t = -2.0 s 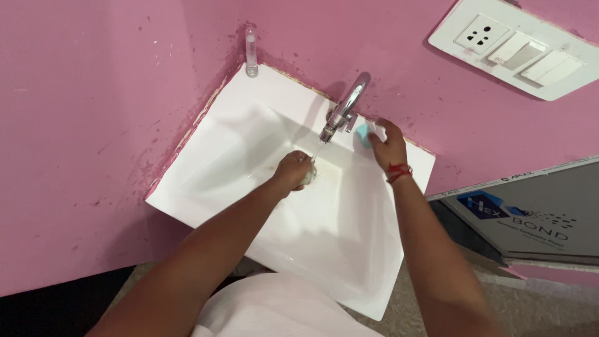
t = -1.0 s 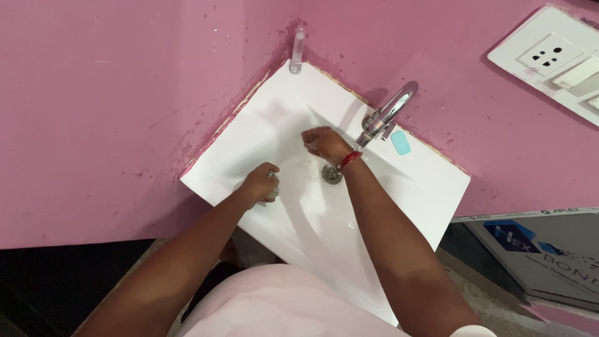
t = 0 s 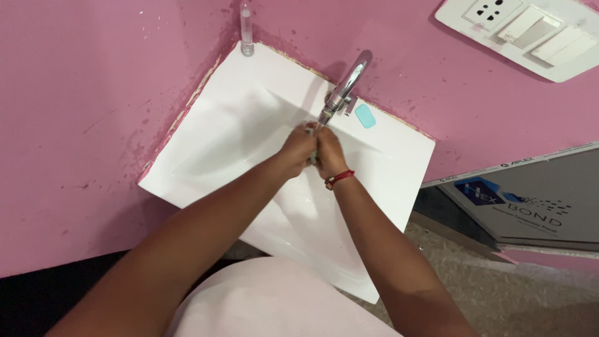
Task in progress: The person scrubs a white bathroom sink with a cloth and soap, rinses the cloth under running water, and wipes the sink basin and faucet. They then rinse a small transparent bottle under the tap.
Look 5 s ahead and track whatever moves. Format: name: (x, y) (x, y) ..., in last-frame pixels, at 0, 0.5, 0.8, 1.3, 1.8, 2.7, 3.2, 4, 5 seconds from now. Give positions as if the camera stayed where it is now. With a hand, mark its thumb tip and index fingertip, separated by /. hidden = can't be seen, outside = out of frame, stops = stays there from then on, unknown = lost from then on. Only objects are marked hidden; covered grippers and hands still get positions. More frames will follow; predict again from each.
grey-green cleaning cloth: (313, 145) (299, 150) (310, 146) (245, 141) (298, 151) (269, 113) (303, 146) (306, 134) (302, 141)
left hand: (323, 133)/(323, 126) (228, 136)/(242, 133) (220, 145)/(231, 141) (233, 126)/(251, 133) (302, 143)/(299, 150) (212, 152)/(217, 121) (209, 155)/(216, 124) (286, 143)/(289, 152) (301, 128)/(304, 127)
right hand: (315, 128)/(307, 127) (298, 131)/(297, 138) (311, 128)/(309, 131) (237, 137)/(233, 126) (302, 130)/(303, 138) (269, 112)/(265, 98) (298, 132)/(295, 126) (294, 114)/(295, 120) (306, 135)/(302, 123)

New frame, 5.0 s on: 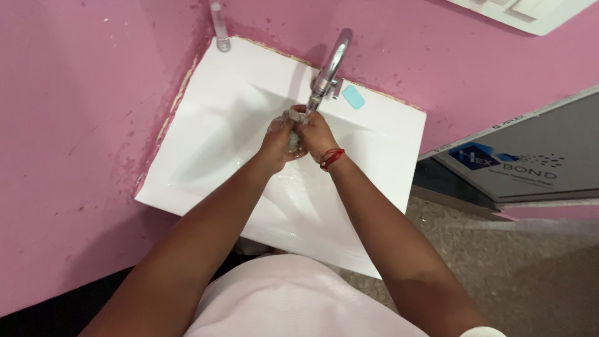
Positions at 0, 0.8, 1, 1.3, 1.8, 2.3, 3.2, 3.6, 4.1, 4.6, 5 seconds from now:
grey-green cleaning cloth: (293, 133) (300, 137) (297, 143) (292, 146) (262, 149) (268, 142) (289, 153) (290, 161) (294, 149) (306, 140) (269, 150)
chrome tap handle: (335, 88) (335, 88) (336, 85) (337, 86) (341, 78) (340, 77) (335, 88) (335, 88) (335, 88) (335, 88) (337, 84)
left hand: (290, 119)/(293, 118) (298, 120)/(299, 117) (300, 125)/(300, 129) (295, 135)/(295, 134) (267, 139)/(271, 135) (280, 134)/(280, 134) (295, 150)/(293, 141) (301, 162)/(298, 160) (301, 141)/(298, 131) (307, 117)/(305, 117) (275, 138)/(273, 133)
right hand: (296, 126)/(290, 114) (303, 133)/(303, 130) (334, 102)/(338, 97) (333, 91)/(331, 89) (347, 70)/(347, 71) (343, 78)/(342, 63) (307, 96)/(302, 97) (291, 122)/(289, 124) (284, 118)/(279, 123) (313, 112)/(303, 117) (343, 78)/(343, 75)

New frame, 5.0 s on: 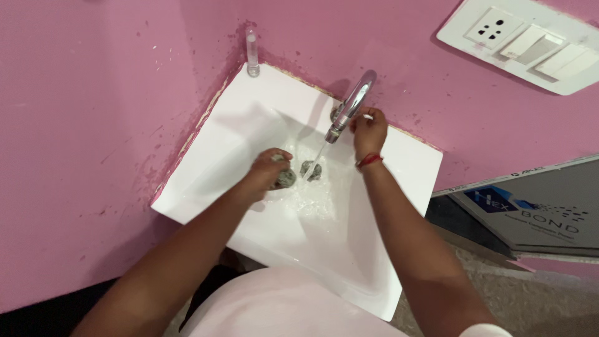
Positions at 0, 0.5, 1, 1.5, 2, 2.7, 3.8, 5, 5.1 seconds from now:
grey-green cleaning cloth: (284, 174) (206, 151) (199, 151) (204, 152) (209, 153) (209, 154) (281, 179) (298, 180) (297, 180)
light blue soap bar: (368, 129) (368, 129) (359, 135) (372, 133) (409, 150) (386, 141) hidden hidden hidden
left hand: (290, 163)/(290, 158) (216, 154)/(215, 155) (210, 153)/(201, 141) (210, 155)/(208, 139) (211, 155)/(211, 143) (209, 155)/(210, 143) (275, 162)/(292, 156) (294, 166)/(309, 161) (291, 165)/(305, 158)
right hand: (361, 112)/(362, 110) (370, 129)/(376, 117) (355, 148)/(360, 127) (377, 140)/(376, 127) (411, 150)/(413, 137) (389, 130)/(384, 123) (283, 185)/(281, 165) (312, 168)/(302, 157) (306, 176)/(303, 160)

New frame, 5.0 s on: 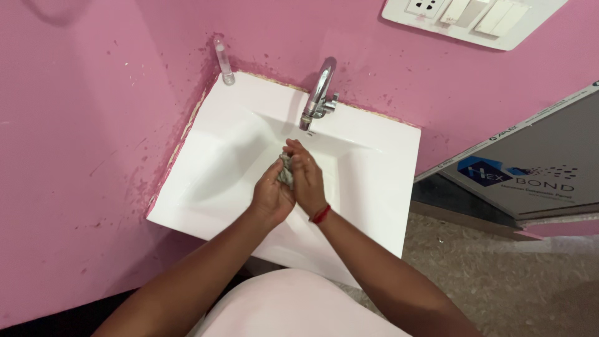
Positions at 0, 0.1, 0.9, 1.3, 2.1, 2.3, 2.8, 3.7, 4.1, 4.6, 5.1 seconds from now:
grey-green cleaning cloth: (285, 170) (284, 170) (278, 168) (271, 195) (288, 165) (288, 162) (293, 178) (295, 173) (295, 179) (284, 185) (239, 174)
light blue soap bar: hidden hidden hidden hidden hidden hidden (292, 190) (295, 181) (289, 185) (282, 190) (276, 195)
left hand: (279, 158)/(294, 152) (277, 157)/(290, 150) (273, 164)/(287, 158) (267, 175)/(278, 176) (290, 168)/(295, 156) (286, 167)/(290, 150) (285, 188)/(297, 169) (288, 177)/(296, 169) (283, 185)/(297, 173) (272, 191)/(285, 180) (235, 169)/(233, 160)
right hand: (295, 156)/(285, 148) (291, 164)/(287, 150) (281, 174)/(277, 151) (272, 179)/(262, 175) (306, 143)/(287, 150) (292, 157)/(286, 151) (303, 160)/(287, 159) (314, 147)/(289, 149) (322, 151)/(294, 150) (312, 157)/(281, 160) (274, 177)/(266, 182)

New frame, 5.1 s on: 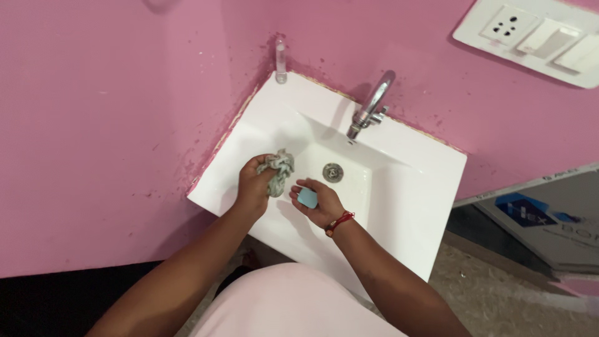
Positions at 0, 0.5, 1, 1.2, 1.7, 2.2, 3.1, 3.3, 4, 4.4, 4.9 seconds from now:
grey-green cleaning cloth: (278, 171) (243, 182) (298, 183) (328, 185) (377, 194) (427, 153) (408, 136) (386, 149) (426, 144) (418, 181) (414, 190)
light blue soap bar: (308, 198) (256, 112) stops
left hand: (275, 166)/(274, 157) (236, 179)/(237, 168) (286, 167)/(291, 164) (315, 169)/(322, 171) (326, 185)/(326, 167) (249, 177)/(250, 146) stops
right hand: (309, 180)/(300, 183) (274, 134)/(270, 132) (307, 178)/(305, 173) (330, 183)/(326, 180) (373, 195)/(382, 190) (429, 162)/(437, 152) (409, 140)/(415, 133) (399, 157)/(397, 144) (436, 151)/(432, 137) (429, 193)/(423, 178) (424, 201)/(418, 186)

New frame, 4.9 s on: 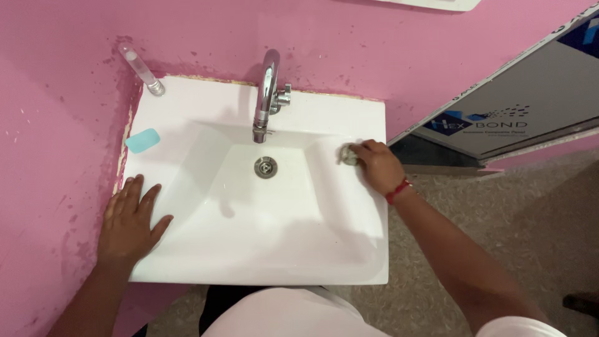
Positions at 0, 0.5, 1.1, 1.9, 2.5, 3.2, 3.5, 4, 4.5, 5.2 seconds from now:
grey-green cleaning cloth: (349, 154) (344, 150) (371, 148) (339, 171) (334, 138) (257, 244) (187, 258) (333, 250) (251, 253) (159, 262)
left hand: (170, 216)/(155, 183) (169, 217)/(155, 185) (170, 218)/(157, 187) (173, 219)/(159, 188) (174, 217)/(160, 186) (173, 214)/(163, 188) (170, 214)/(161, 187) (171, 214)/(161, 188) (170, 233)/(162, 203) (146, 243)/(135, 214)
right hand: (362, 161)/(352, 149) (347, 161)/(345, 145) (376, 156)/(372, 145) (352, 183)/(343, 168) (336, 153)/(336, 136) (255, 260)/(256, 241) (192, 275)/(181, 261) (338, 263)/(327, 244) (265, 275)/(247, 265) (176, 284)/(151, 269)

